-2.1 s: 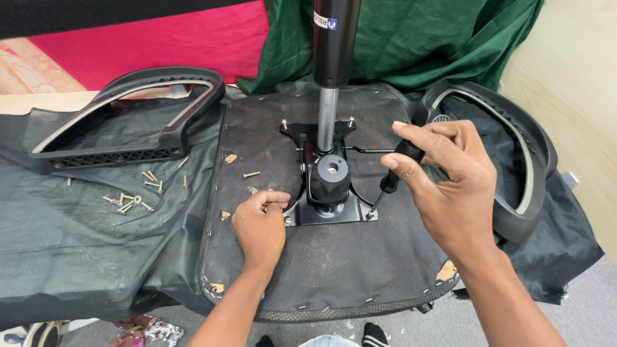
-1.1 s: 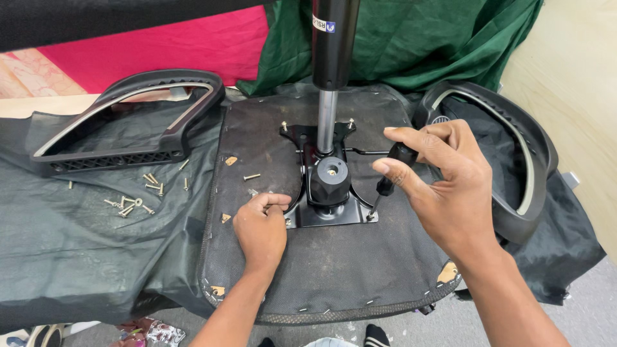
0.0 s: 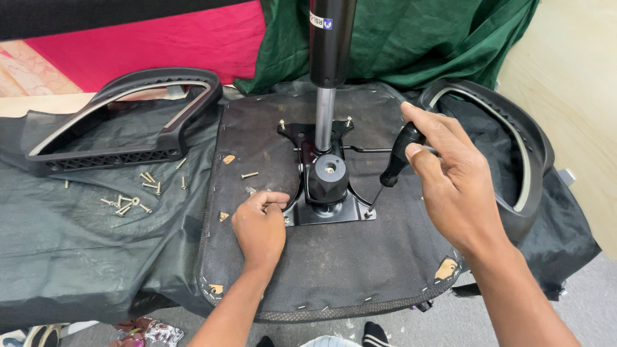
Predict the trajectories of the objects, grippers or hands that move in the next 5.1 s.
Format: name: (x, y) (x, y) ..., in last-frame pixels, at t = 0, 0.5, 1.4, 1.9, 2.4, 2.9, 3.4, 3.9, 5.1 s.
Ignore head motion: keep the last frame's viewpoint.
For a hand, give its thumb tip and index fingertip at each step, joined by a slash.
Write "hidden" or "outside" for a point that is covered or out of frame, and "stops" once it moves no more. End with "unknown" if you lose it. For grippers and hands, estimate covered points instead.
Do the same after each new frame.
right hand: (409, 147)/(406, 111) (406, 158)/(398, 121) (407, 159)/(393, 119) (399, 160)/(389, 123) (413, 150)/(405, 113) (402, 151)/(405, 111) (389, 159)/(390, 122) (382, 159)/(387, 126) (394, 162)/(390, 124)

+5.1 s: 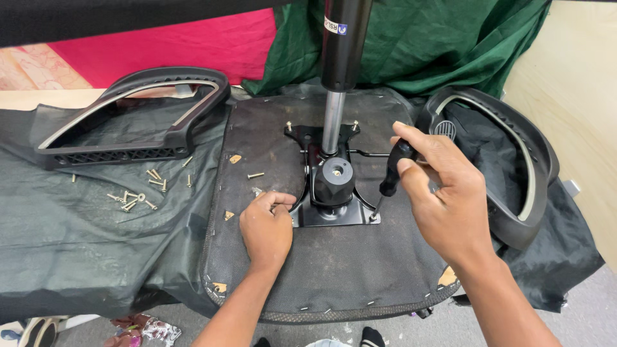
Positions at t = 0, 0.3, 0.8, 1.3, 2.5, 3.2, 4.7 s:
black-handled screwdriver: (393, 173) (393, 175) (315, 257) (313, 293) (429, 165) (423, 171) (393, 173)
left hand: (279, 207)/(290, 199) (278, 207)/(290, 199) (284, 206)/(286, 187) (298, 210)/(300, 200) (303, 210)/(306, 204) stops
right hand: (401, 167)/(398, 129) (399, 166)/(401, 129) (334, 222)/(352, 158) (319, 234)/(347, 185) (407, 165)/(419, 149) (399, 172)/(412, 155) (404, 167)/(394, 129)

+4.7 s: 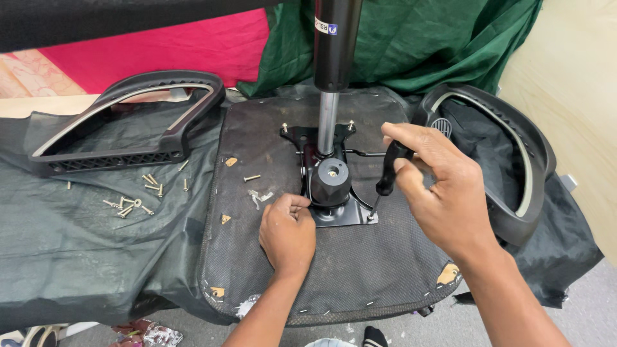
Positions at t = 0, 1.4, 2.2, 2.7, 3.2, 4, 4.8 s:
black-handled screwdriver: (389, 173) (390, 173) (378, 180) (386, 175) (397, 175) stops
left hand: (301, 210)/(305, 205) (305, 211)/(309, 208) (309, 212)/(314, 213) stops
right hand: (400, 166)/(389, 128) (390, 165)/(387, 128) (360, 174)/(368, 138) (376, 161)/(379, 129) (391, 161)/(398, 130) (390, 164)/(399, 129) (401, 169)/(400, 131)

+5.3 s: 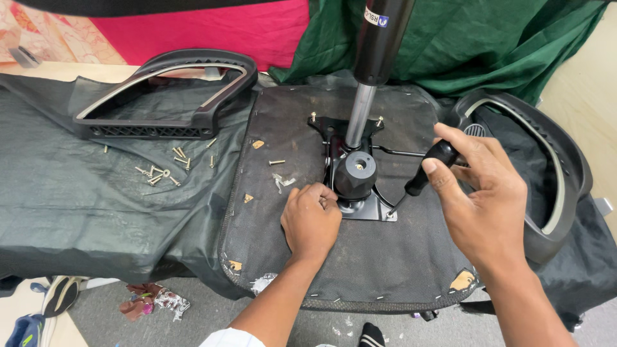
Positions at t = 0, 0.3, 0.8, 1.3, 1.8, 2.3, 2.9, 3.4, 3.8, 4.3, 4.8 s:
black-handled screwdriver: (424, 173) (423, 173) (425, 174) (421, 169) (414, 169) (411, 170) (435, 111) (425, 93) (429, 80) (424, 73) (418, 66)
left hand: (328, 200)/(332, 202) (328, 200)/(331, 201) (327, 200)/(331, 202) (328, 200)/(331, 202) (328, 200)/(332, 200) (329, 202)/(333, 201) (319, 164)/(316, 158) (334, 154)/(325, 155) (334, 157)/(326, 163) (331, 155)/(324, 166) (331, 155)/(324, 168)
right hand: (429, 165)/(437, 128) (434, 165)/(436, 127) (434, 163)/(436, 123) (410, 158)/(431, 123) (411, 158)/(424, 121) (400, 175)/(413, 128) (432, 106)/(467, 60) (420, 89)/(449, 49) (426, 74)/(458, 35) (421, 66)/(448, 30) (414, 57)/(432, 18)

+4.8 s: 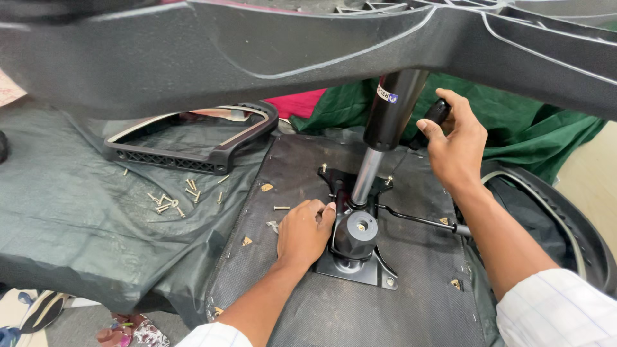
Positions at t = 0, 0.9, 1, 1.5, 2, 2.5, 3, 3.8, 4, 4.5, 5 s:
black-handled screwdriver: (424, 132) (422, 129) (422, 133) (414, 133) (415, 130) (415, 134) (411, 127) (409, 129) stops
right hand: (421, 124)/(440, 92) (418, 123)/(435, 90) (419, 124)/(435, 91) (414, 115)/(423, 89) (419, 106)/(421, 84) (414, 112)/(422, 105) (409, 102)/(417, 90) (414, 107)/(415, 85) (409, 111)/(414, 90) (403, 116)/(409, 89) (407, 111)/(415, 91)

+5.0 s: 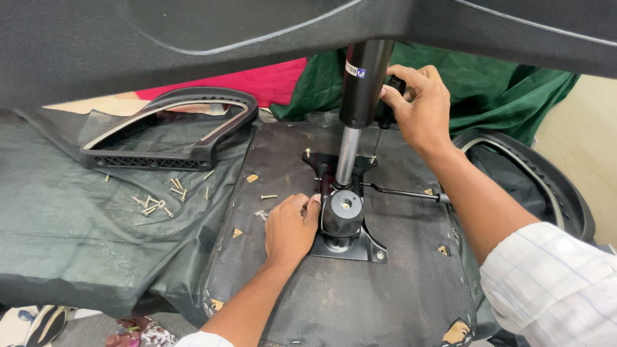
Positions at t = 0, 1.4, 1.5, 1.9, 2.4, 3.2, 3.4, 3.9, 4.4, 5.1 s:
right hand: (383, 91)/(389, 70) (383, 92)/(391, 73) (387, 88)/(395, 73) (396, 91)/(398, 74) (396, 92)/(410, 70) (398, 81)/(400, 60) (386, 89)/(393, 67) (379, 97)/(379, 72) (384, 94)/(390, 73) (398, 84)/(402, 59)

